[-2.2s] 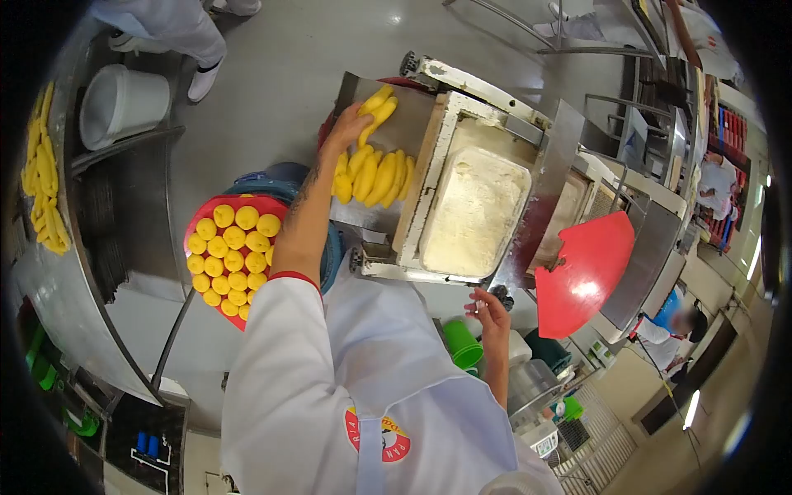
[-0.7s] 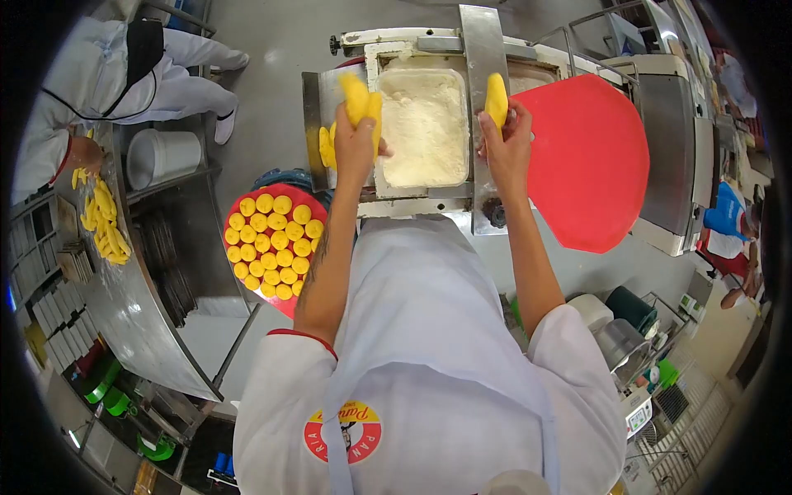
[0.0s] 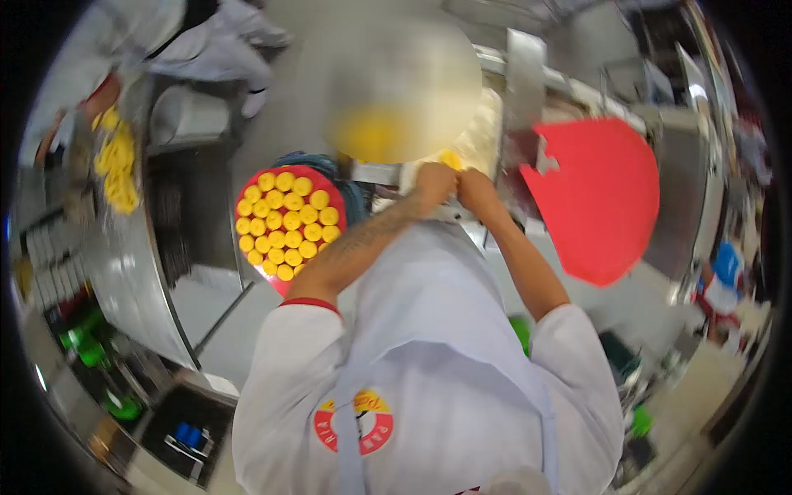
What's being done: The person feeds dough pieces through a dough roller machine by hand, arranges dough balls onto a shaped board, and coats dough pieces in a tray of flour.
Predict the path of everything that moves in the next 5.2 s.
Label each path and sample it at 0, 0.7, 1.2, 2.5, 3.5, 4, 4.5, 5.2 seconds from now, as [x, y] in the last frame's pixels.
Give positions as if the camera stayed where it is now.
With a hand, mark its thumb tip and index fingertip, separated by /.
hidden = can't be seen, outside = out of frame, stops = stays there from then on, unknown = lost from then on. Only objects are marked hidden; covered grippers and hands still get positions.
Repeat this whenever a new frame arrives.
bunch of yellow dough rolls: [233, 164] [128, 230] hidden hidden hidden hidden hidden hidden
small bunch of yellow dough rolls: [452, 161] [133, 170] hidden hidden hidden hidden hidden hidden
bunch of yellow dough rolls: hidden hidden hidden [390, 149] [495, 179] [501, 106] [490, 159] [528, 223]
bunch of yellow dough rolls: hidden hidden hidden [352, 110] [367, 132] [349, 131] [423, 90] [485, 108]
left hand: [446, 186]/[445, 186] [136, 228]/[130, 224] [267, 189]/[267, 180] [362, 137]/[367, 134] [368, 132]/[366, 128] [351, 135]/[349, 128] [424, 117]/[406, 70] [485, 134]/[483, 105]
right hand: [457, 185]/[461, 186] [137, 164]/[142, 151] [411, 169]/[410, 167] [381, 143]/[390, 137] [502, 179]/[498, 173] [490, 125]/[508, 105] [484, 173]/[492, 155] [524, 237]/[533, 221]

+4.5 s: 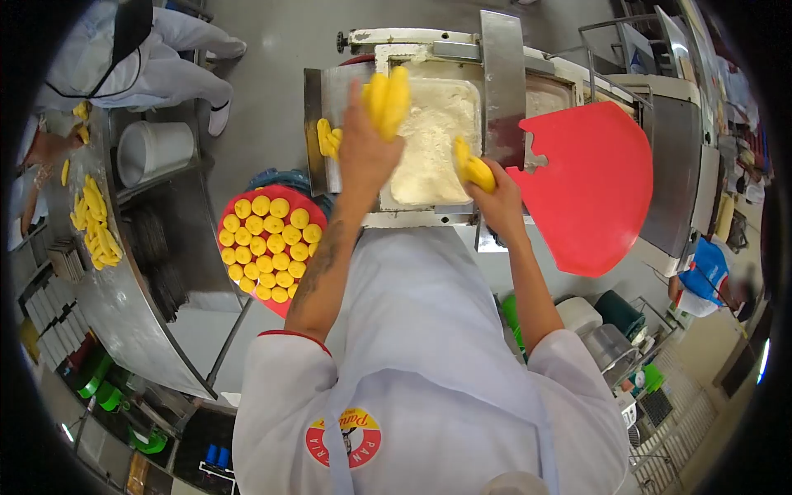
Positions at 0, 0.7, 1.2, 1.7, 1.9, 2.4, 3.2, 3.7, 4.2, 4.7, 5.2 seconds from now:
bunch of yellow dough rolls: [473, 167] [521, 231] [416, 112] [205, 203] [50, 269] hidden hidden hidden hidden hidden hidden
bunch of yellow dough rolls: [387, 101] [461, 103] [293, 207] [188, 275] [80, 297] hidden hidden hidden hidden hidden hidden
bunch of yellow dough rolls: [329, 139] [329, 139] [329, 139] [329, 139] [329, 139] [329, 139] [342, 137] [338, 154] [359, 168] [435, 143] [422, 139]
left hand: [393, 133]/[364, 84] [464, 132]/[458, 100] [289, 242]/[290, 221] [186, 296]/[184, 284] [88, 325]/[87, 307] [315, 175]/[310, 167] [330, 132]/[330, 142] [313, 154]/[324, 148] [335, 154]/[333, 150] [421, 165]/[417, 151] [412, 155]/[414, 153]
right hand: [468, 184]/[475, 162] [517, 247]/[526, 227] [428, 126]/[417, 117] [210, 215]/[200, 191] [50, 251]/[58, 205] [398, 208]/[397, 199] [331, 161]/[343, 130] [323, 149]/[342, 137] [353, 190]/[364, 157] [462, 176]/[453, 153] [481, 152]/[479, 126]

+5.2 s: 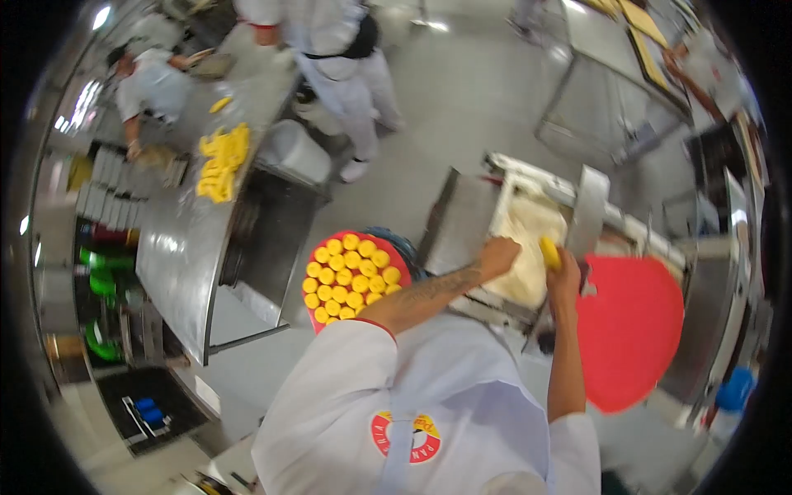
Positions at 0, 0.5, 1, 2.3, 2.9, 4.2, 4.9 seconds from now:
bunch of yellow dough rolls: [517, 248] [514, 238] [424, 264] [245, 148] hidden hidden hidden
small bunch of yellow dough rolls: [549, 252] [557, 219] [506, 264] [190, 130] [190, 130] hidden hidden
left hand: [507, 254]/[509, 255] [497, 242]/[497, 237] [393, 262]/[390, 258] [217, 154]/[216, 160] [371, 287]/[374, 285] [374, 273]/[377, 270] [388, 268]/[391, 265]
right hand: [555, 267]/[559, 247] [571, 234]/[582, 211] [541, 268]/[546, 251] [462, 233]/[461, 227] [482, 263]/[481, 257] [505, 273]/[506, 266] [529, 269]/[527, 264]

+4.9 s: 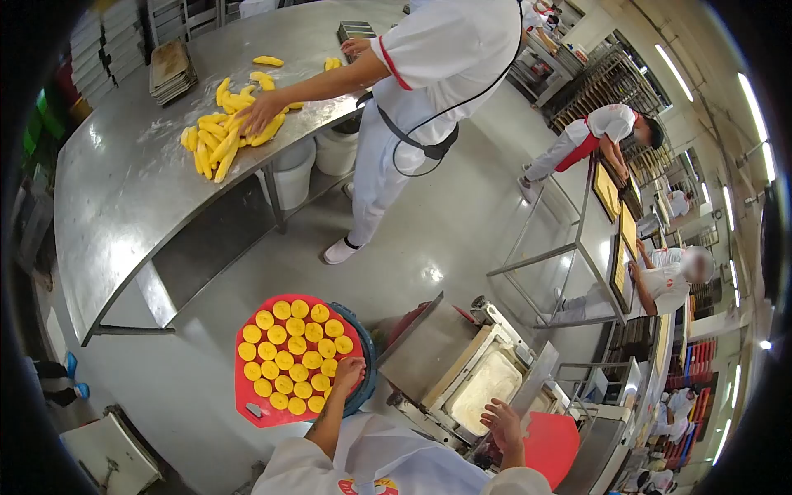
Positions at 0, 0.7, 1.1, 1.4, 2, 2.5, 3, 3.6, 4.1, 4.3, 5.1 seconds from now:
empty red board with broken handle: [551, 445] [551, 445] [551, 445] [551, 445] [555, 463] [544, 474] outside outside outside outside hidden
left hand: [362, 364]/[365, 361] [350, 366]/[354, 365] [351, 370]/[354, 367] [356, 371]/[358, 369] [492, 428]/[489, 421] [539, 472]/[535, 462] outside outside unknown
right hand: [503, 410]/[497, 404] [489, 406]/[484, 399] [489, 407]/[484, 400] [495, 420]/[490, 418] [570, 479]/[569, 478] outside outside/[581, 490] outside outside outside unknown

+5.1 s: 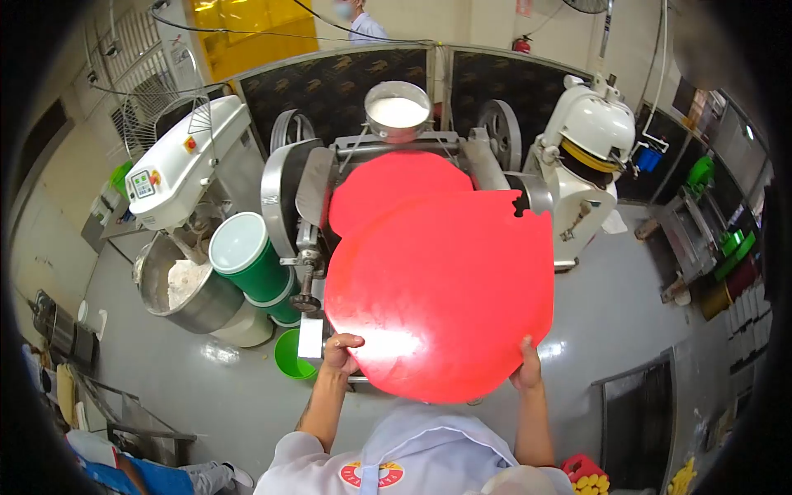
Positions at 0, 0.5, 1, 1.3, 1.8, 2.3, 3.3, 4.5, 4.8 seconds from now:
empty red board with broken handle: [442, 295] [425, 273] [417, 241] [414, 217] [437, 212] stops
red board with neatly spaced dough balls: [589, 481] [589, 481] [589, 481] [589, 481] [589, 481] [589, 481] outside hidden hidden
left hand: [356, 341]/[368, 311] [303, 222]/[313, 209] [393, 291]/[410, 286] [401, 253]/[400, 247] [520, 329]/[520, 326] [602, 467]/[597, 466] [596, 472]/[591, 465] unknown
right hand: [528, 333]/[512, 318] [535, 307]/[520, 286] [434, 284]/[430, 286] [439, 301]/[435, 300] [537, 487]/[534, 481] outside outside unknown

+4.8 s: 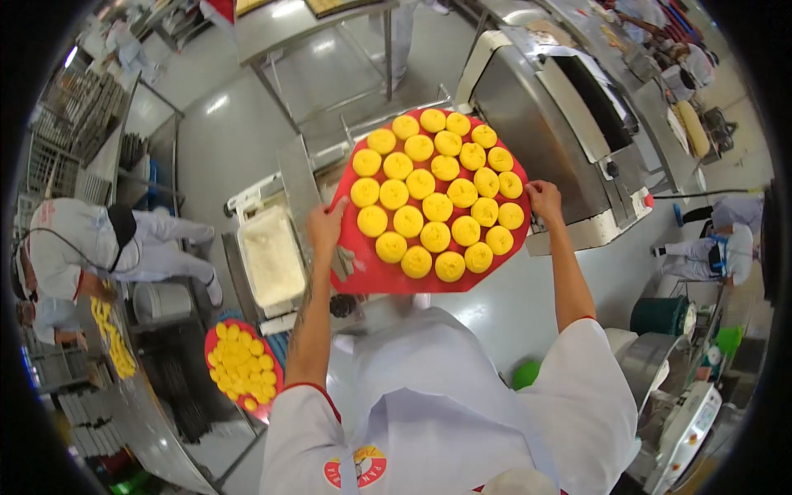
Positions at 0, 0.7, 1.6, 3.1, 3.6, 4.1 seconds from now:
red board with neatly spaced dough balls: [433, 198] [392, 286] stops
red board with clumped dough balls: [244, 366] [244, 366] [248, 381] [439, 191] stops
yellow dough ball: hidden [177, 373] [211, 366] [532, 168] [524, 169] [540, 176]
left hand: [344, 201]/[333, 211] [278, 423]/[278, 420] [275, 429]/[284, 429] [298, 197]/[302, 204] [327, 158]/[320, 147] [540, 193]/[532, 149]
right hand: [528, 184]/[531, 186] [232, 350]/[227, 346] [211, 351]/[214, 345] [524, 130]/[530, 144] [528, 174]/[533, 156] [534, 185]/[542, 173]

